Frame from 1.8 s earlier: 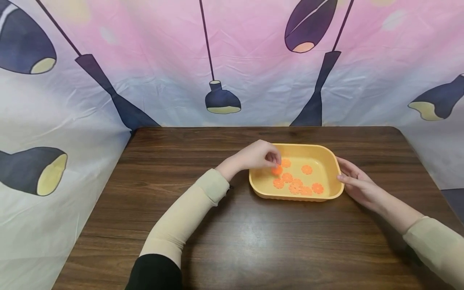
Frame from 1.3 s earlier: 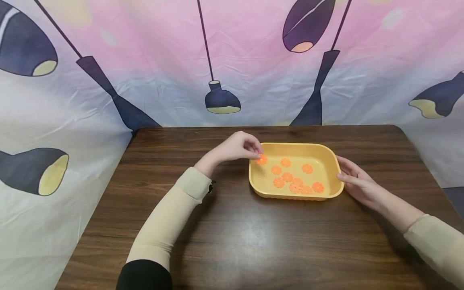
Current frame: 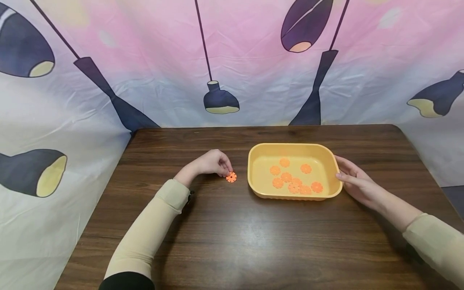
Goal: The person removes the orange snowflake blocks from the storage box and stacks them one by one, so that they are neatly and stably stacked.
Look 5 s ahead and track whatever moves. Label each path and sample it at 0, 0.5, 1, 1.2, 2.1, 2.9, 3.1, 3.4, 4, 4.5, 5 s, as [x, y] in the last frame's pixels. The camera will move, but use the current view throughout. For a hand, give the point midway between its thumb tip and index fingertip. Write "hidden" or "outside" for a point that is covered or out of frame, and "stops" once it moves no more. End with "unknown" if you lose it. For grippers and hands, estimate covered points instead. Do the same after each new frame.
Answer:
orange snowflake block: [275, 171] [275, 171] [275, 171] [275, 171] [275, 171] [275, 171] [275, 171] [275, 171] [275, 171] [272, 170] [266, 162]
left hand: [223, 173] [223, 172] [231, 161] [238, 154] [270, 160] [273, 169] [272, 170] [271, 171] [271, 171] [270, 168] [262, 158]

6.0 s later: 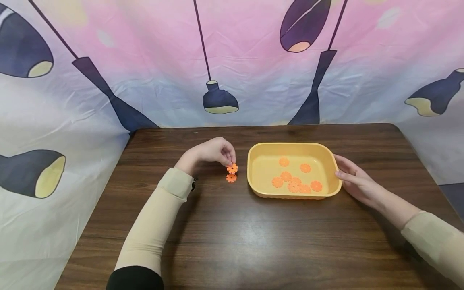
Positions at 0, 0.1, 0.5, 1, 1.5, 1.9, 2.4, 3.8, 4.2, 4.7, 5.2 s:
orange snowflake block: [232, 168] [231, 170] [231, 175] stops
orange snowflake block: [277, 182] [277, 182] [277, 182] [277, 182] [277, 182] [277, 182] [277, 182] [278, 182] [277, 181] [277, 173] [252, 162]
left hand: [226, 165] [225, 166] [224, 171] [224, 172] [225, 170] [237, 159] [260, 158] [273, 183] [274, 179] [272, 167] [247, 157]

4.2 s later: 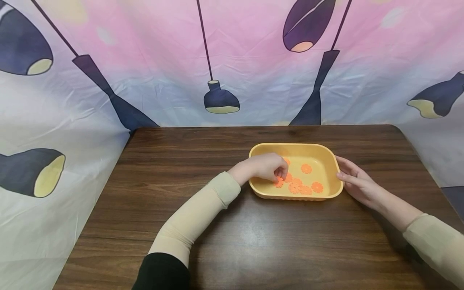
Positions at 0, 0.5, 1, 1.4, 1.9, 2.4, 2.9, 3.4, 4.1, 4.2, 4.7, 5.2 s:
orange snowflake block: [278, 182] [279, 174] [254, 162] [235, 168] [231, 176] stops
left hand: [275, 180] [273, 168] [248, 157] [229, 163] [224, 171] [223, 173] [225, 169] [240, 155] [273, 158] [276, 160] [282, 164] [282, 164]

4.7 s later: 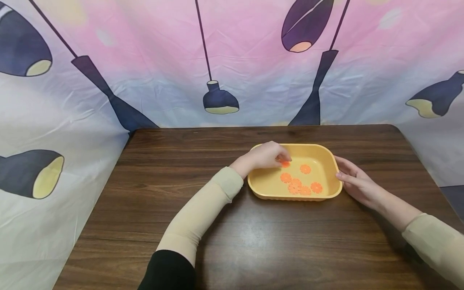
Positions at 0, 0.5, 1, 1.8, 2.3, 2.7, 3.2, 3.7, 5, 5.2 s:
orange snowflake block: [285, 164] [285, 164] [284, 169] [283, 171] [281, 173] [276, 167] [259, 160] [238, 164] [231, 176] [231, 177]
left hand: [281, 164] [281, 164] [281, 168] [279, 171] [276, 169] [270, 162] [253, 156] [233, 160] [224, 172] [224, 173]

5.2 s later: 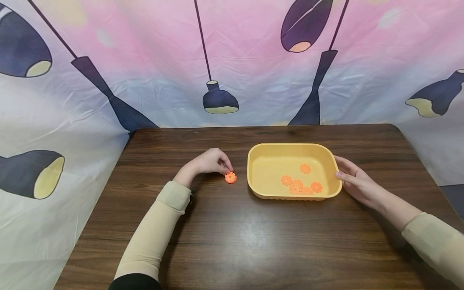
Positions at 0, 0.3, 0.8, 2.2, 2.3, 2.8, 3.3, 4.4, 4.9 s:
orange snowflake block: [286, 180] [286, 180] [286, 180] [286, 180] [286, 180] [286, 180] [288, 181] [284, 176] [275, 168]
left hand: [224, 172] [224, 172] [225, 169] [277, 166] [280, 167] [283, 175] [284, 181] [279, 172] [269, 164]

